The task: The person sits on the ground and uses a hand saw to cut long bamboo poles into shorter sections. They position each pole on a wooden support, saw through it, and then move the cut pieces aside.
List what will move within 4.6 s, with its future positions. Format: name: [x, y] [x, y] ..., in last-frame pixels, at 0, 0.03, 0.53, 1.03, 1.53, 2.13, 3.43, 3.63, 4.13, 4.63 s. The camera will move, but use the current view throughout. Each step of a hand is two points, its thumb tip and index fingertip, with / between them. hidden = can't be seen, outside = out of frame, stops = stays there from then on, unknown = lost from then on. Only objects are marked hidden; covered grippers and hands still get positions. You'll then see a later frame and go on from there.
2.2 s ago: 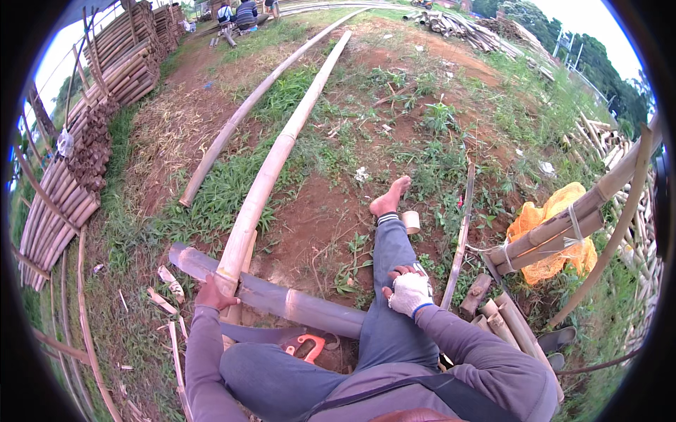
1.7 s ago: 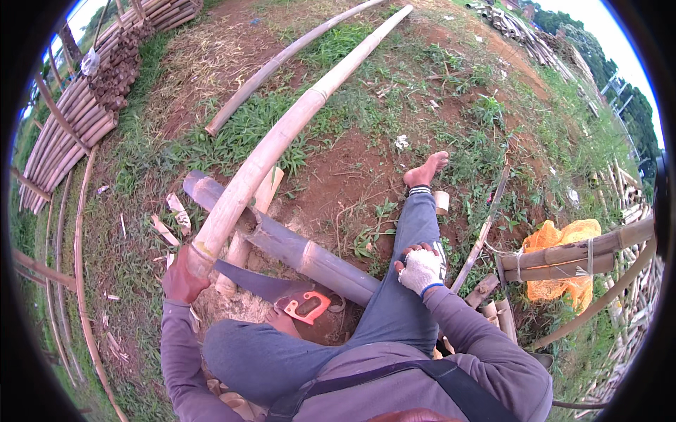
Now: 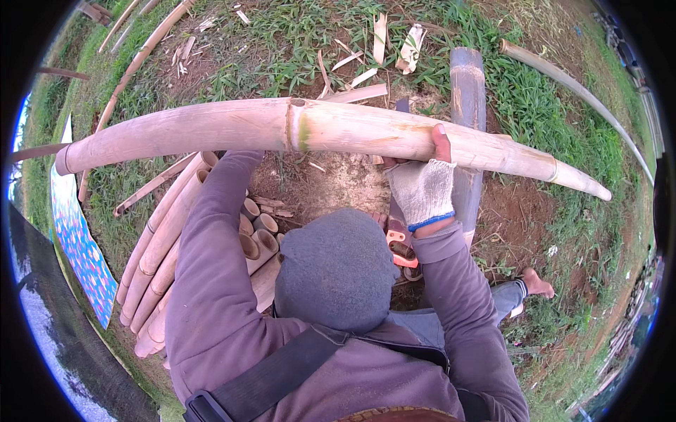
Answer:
long pale bamboo pole: [391, 133] [391, 132] [422, 67] [439, 28] [436, 46] [418, 40] [453, 33] [429, 24] [448, 80] [420, 120]
thin split bamboo strip: [169, 174] [169, 174] [273, 135] [348, 117] stops
left hand: [271, 126]/[277, 103] [274, 125]/[280, 102] [295, 143]/[298, 128] [361, 49]/[359, 13] [364, 82]/[358, 56] [381, 49]/[393, 23] [382, 34]/[382, 9] [386, 25]/outside [343, 92]/[348, 53] [315, 130]/[328, 91]
right hand: [438, 124]/[413, 118] [437, 122]/[412, 118] [377, 103]/[387, 80] [472, 120]/[490, 107] [485, 199]/[502, 188] [445, 201]/[475, 184] [446, 199]/[476, 185] [445, 201]/[478, 187] [471, 186]/[500, 175] [520, 154]/[525, 119]

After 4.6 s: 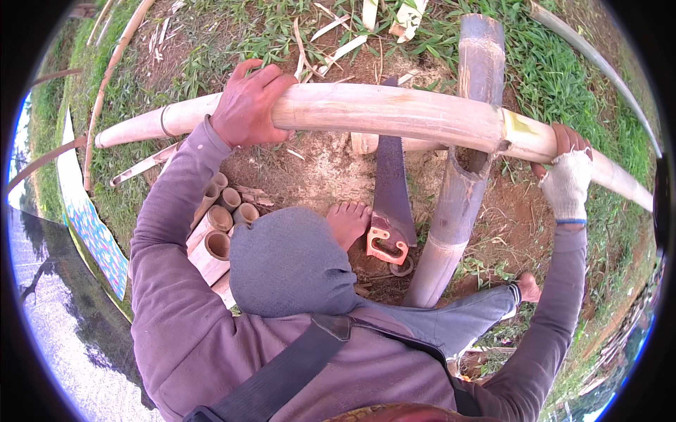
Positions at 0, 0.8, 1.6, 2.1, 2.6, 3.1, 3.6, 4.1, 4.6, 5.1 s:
long pale bamboo pole: [412, 114] [380, 110] [359, 91] [371, 92] [374, 93] [314, 82] stops
thin split bamboo strip: [164, 156] [240, 126] [231, 129] [238, 148] [201, 138] [169, 239] [150, 194] [155, 157] [153, 138] [153, 131]
left hand: [284, 124]/[295, 78] [296, 116]/[294, 93] [300, 110]/[307, 89] [294, 156]/[295, 142] [249, 121]/[258, 111] [325, 181]/[329, 169] [295, 136]/[304, 131] [279, 112]/[284, 103] [277, 105]/[277, 86] [276, 103]/[276, 75]
right hand: [541, 162]/[553, 122] [503, 180]/[524, 140] [505, 182]/[526, 141] [500, 177]/[527, 141] [500, 176]/[527, 140] [408, 229]/[432, 190] [377, 182]/[393, 164] [350, 153]/[368, 130] [342, 128]/[360, 103] [339, 118]/[354, 95]

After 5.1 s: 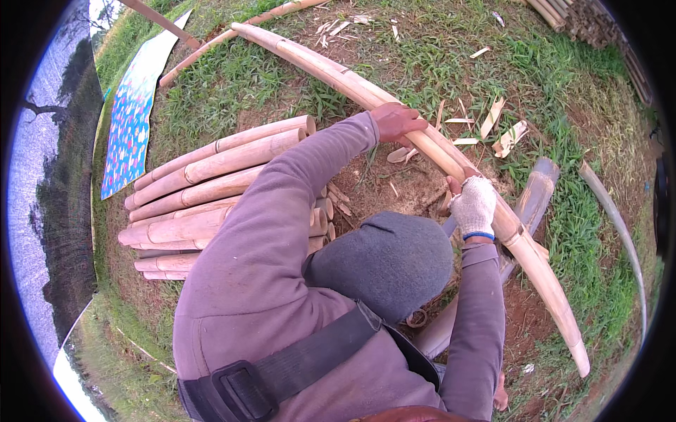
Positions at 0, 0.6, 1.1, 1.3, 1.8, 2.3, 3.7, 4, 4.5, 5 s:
long pale bamboo pole: [441, 146] [441, 146] [441, 146] [441, 146] [485, 208] [488, 215] [482, 204] [485, 207] [488, 210] [481, 201]
thin split bamboo strip: [354, 91] [409, 106] [497, 178] [491, 167] [462, 161] [442, 185] [427, 177] [428, 176] [430, 190] [437, 212]
hand saw with orange handle: [450, 225] [450, 225] [450, 225] [450, 225] [426, 257] [456, 320] [482, 312] [526, 297] [520, 295] [523, 306]
left hand: [408, 146]/[422, 129] [418, 154]/[428, 131] [443, 184]/[454, 164] [449, 180]/[462, 159] [434, 180]/[468, 163] [431, 189]/[465, 171] [429, 185]/[459, 163] [432, 185]/[462, 163] [438, 193]/[464, 173] [431, 188]/[441, 151]
right hand: [451, 180]/[466, 172] [447, 174]/[460, 172] [470, 206]/[484, 195] [472, 200]/[484, 194] [378, 298]/[386, 301] [405, 368]/[417, 366] [428, 325]/[450, 322] [467, 285]/[483, 282] [463, 282]/[481, 280] [470, 281]/[491, 279]

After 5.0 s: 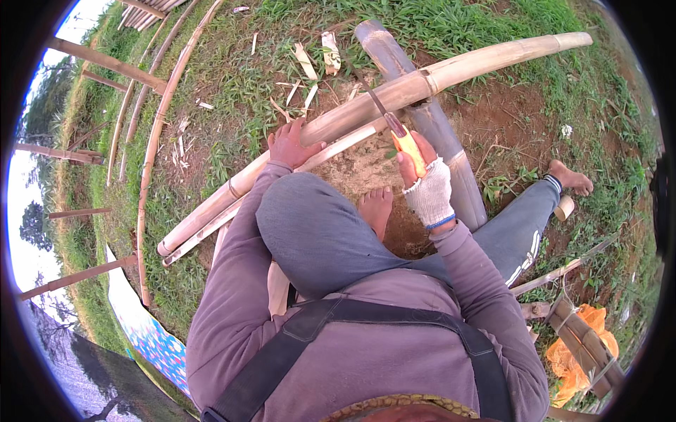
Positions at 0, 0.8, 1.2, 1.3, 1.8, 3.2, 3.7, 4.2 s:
long pale bamboo pole: [364, 109] [367, 108] [370, 108] [365, 108] [385, 100] stops
hand saw with orange handle: [387, 115] [397, 141] [377, 101] [388, 124] [431, 151] [418, 124] [403, 98] [401, 93]
left hand: [327, 148]/[304, 123] [327, 151]/[306, 129] [330, 149]/[309, 126] [326, 149]/[306, 126] [341, 143]/[324, 119] stops
right hand: [402, 155]/[415, 134] [423, 207]/[434, 182] [400, 154]/[412, 132] [413, 185]/[425, 162] [453, 232]/[465, 207] [446, 187]/[454, 166] [436, 150]/[442, 132] [433, 143]/[438, 128]

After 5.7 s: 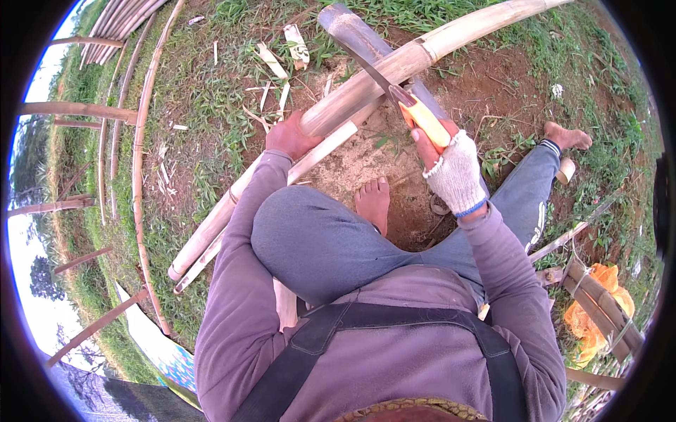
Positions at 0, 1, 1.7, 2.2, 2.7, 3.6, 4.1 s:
hand saw with orange handle: [384, 84] [375, 74] [397, 104] [396, 100] [384, 87] [389, 91] [407, 118]
right hand: [419, 144]/[428, 132] [402, 122]/[414, 117] [424, 164]/[432, 157] [423, 161]/[431, 156] [412, 141]/[421, 135] [419, 147]/[426, 144] [432, 172]/[438, 166]

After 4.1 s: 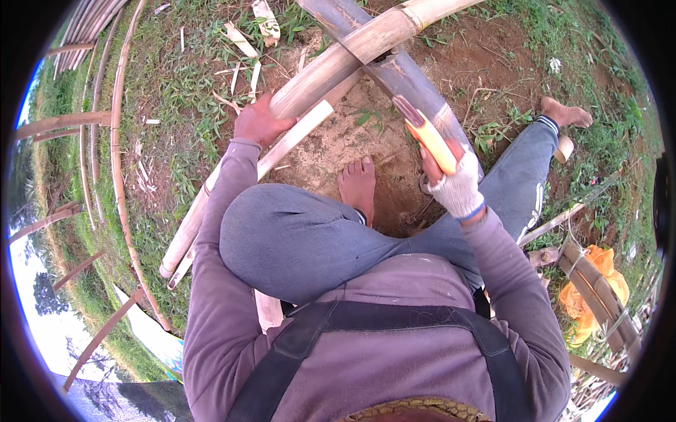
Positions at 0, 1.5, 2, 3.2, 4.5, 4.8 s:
long pale bamboo pole: [340, 61] [337, 60] [332, 62] [332, 62] [326, 61] [332, 59]
hand saw with orange handle: [388, 92] [418, 140] [403, 120] [367, 69] [387, 104] [363, 61]
right hand: [419, 153]/[426, 145] [445, 200]/[451, 192] [432, 182]/[441, 174] [393, 126]/[404, 122] [416, 167]/[425, 164] [392, 120]/[403, 123]

